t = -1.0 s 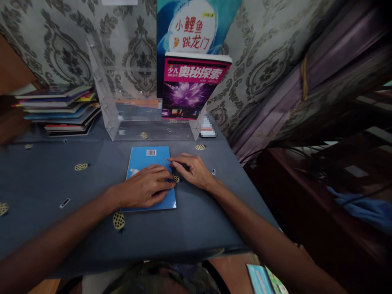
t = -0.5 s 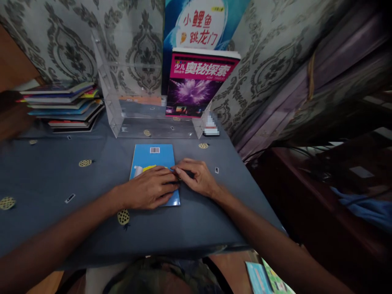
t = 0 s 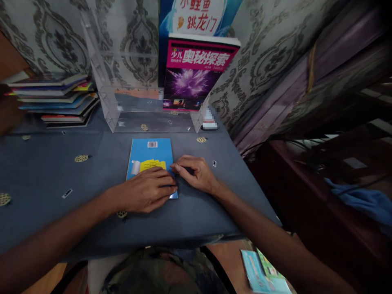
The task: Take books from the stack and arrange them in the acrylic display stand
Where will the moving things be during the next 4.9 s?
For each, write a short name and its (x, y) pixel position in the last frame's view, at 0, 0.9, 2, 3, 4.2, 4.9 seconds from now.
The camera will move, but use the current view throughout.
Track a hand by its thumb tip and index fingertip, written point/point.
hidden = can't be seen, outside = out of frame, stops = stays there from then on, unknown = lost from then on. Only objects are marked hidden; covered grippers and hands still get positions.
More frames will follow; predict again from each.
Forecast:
left hand: (171, 196)/(178, 193) (173, 200)/(178, 195) (171, 198)/(179, 195) (121, 208)/(133, 200) (119, 212)/(132, 203) (168, 197)/(173, 188)
right hand: (175, 166)/(171, 172) (180, 184)/(178, 194) (180, 185)/(177, 193) (179, 187)/(173, 193) (178, 218)/(166, 194) (192, 193)/(178, 177)

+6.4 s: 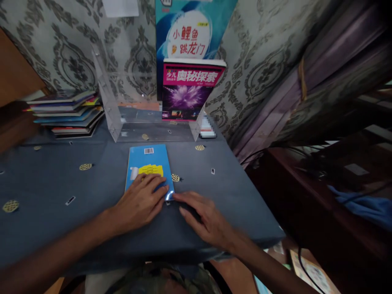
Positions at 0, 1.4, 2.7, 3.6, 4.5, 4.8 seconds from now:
blue book with yellow heart: (149, 172) (140, 164) (140, 164) (149, 169) stops
left hand: (164, 197)/(169, 191) (166, 175)/(163, 167) (157, 166)/(155, 163) (139, 151)/(140, 149) (141, 153)/(145, 145) (141, 153)/(147, 145)
right hand: (181, 211)/(169, 197) (180, 159)/(172, 156) (175, 173)/(165, 171) (161, 154)/(158, 148) (148, 158)/(157, 143) (149, 158)/(157, 143)

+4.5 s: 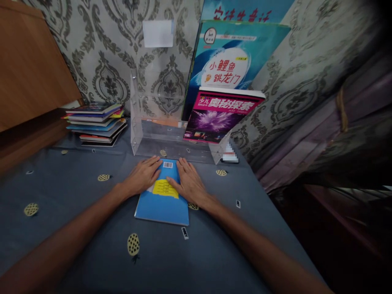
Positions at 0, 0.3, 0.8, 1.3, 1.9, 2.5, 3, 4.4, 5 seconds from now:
left hand: (158, 170)/(163, 162) (159, 170)/(164, 163) (169, 172)/(175, 164) (169, 178)/(176, 169) (168, 188)/(177, 176) (167, 188)/(176, 176) (184, 186)/(190, 174) (158, 172)/(162, 161) (157, 173)/(162, 161)
right hand: (165, 177)/(174, 162) (166, 177)/(175, 162) (167, 177)/(173, 161) (175, 174)/(173, 162) (175, 178)/(173, 165) (180, 215)/(172, 193) (183, 224)/(171, 200) (176, 174)/(174, 162) (182, 201)/(176, 182)

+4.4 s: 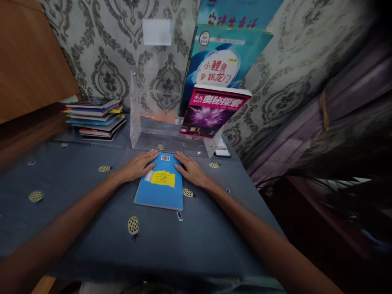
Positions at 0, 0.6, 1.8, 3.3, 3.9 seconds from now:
left hand: (156, 164)/(160, 154) (155, 164)/(160, 154) (128, 214)/(143, 194) (156, 195)/(168, 179) (177, 171)/(179, 158)
right hand: (173, 166)/(171, 156) (177, 188)/(172, 172) (180, 219)/(169, 201) (184, 220)/(172, 201) (183, 220)/(174, 202)

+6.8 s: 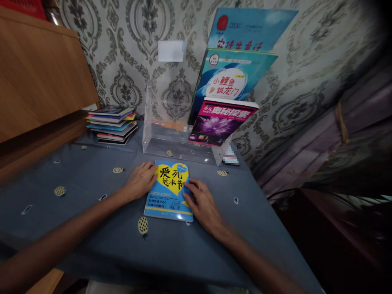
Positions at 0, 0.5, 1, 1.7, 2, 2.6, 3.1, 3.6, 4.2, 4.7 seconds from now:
blue book with yellow heart: (170, 189) (171, 188) (170, 189) (170, 188) (170, 187) (171, 187) (171, 187) (170, 187) (171, 187) (172, 178)
left hand: (156, 174)/(159, 170) (156, 166)/(161, 163) (155, 167)/(161, 163) (161, 173)/(165, 164) (164, 177)/(171, 165) (180, 186)/(188, 174) (182, 190)/(192, 182) (182, 193)/(192, 189) (183, 225)/(196, 189) (185, 210)/(194, 183)
right hand: (185, 192)/(180, 183) (156, 178)/(153, 168) (181, 175)/(181, 165) (184, 175)/(179, 165) (185, 174)/(180, 165) (189, 168)/(183, 162) (189, 169)/(182, 162) (188, 172)/(181, 164) (187, 172)/(181, 164) (187, 168)/(180, 162)

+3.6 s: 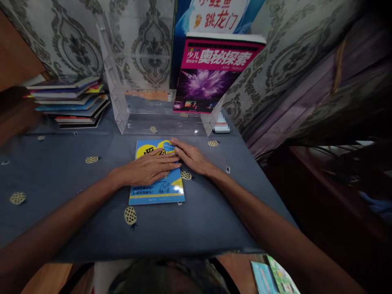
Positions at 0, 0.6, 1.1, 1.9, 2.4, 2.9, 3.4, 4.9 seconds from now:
blue book with yellow heart: (157, 169) (157, 169) (157, 159) stops
left hand: (170, 174)/(181, 166) (174, 207)/(185, 167) (175, 191)/(183, 160) (173, 190)/(180, 164) (175, 190)/(183, 161) (167, 175)/(174, 153) (146, 148)/(153, 143) (167, 162)/(174, 155)
right hand: (174, 149)/(166, 141) (174, 150)/(166, 142) (173, 145)/(166, 139) (131, 149)/(129, 142) (164, 145)/(157, 138) (170, 145)/(163, 136) (171, 145)/(163, 136) (179, 164)/(170, 150)

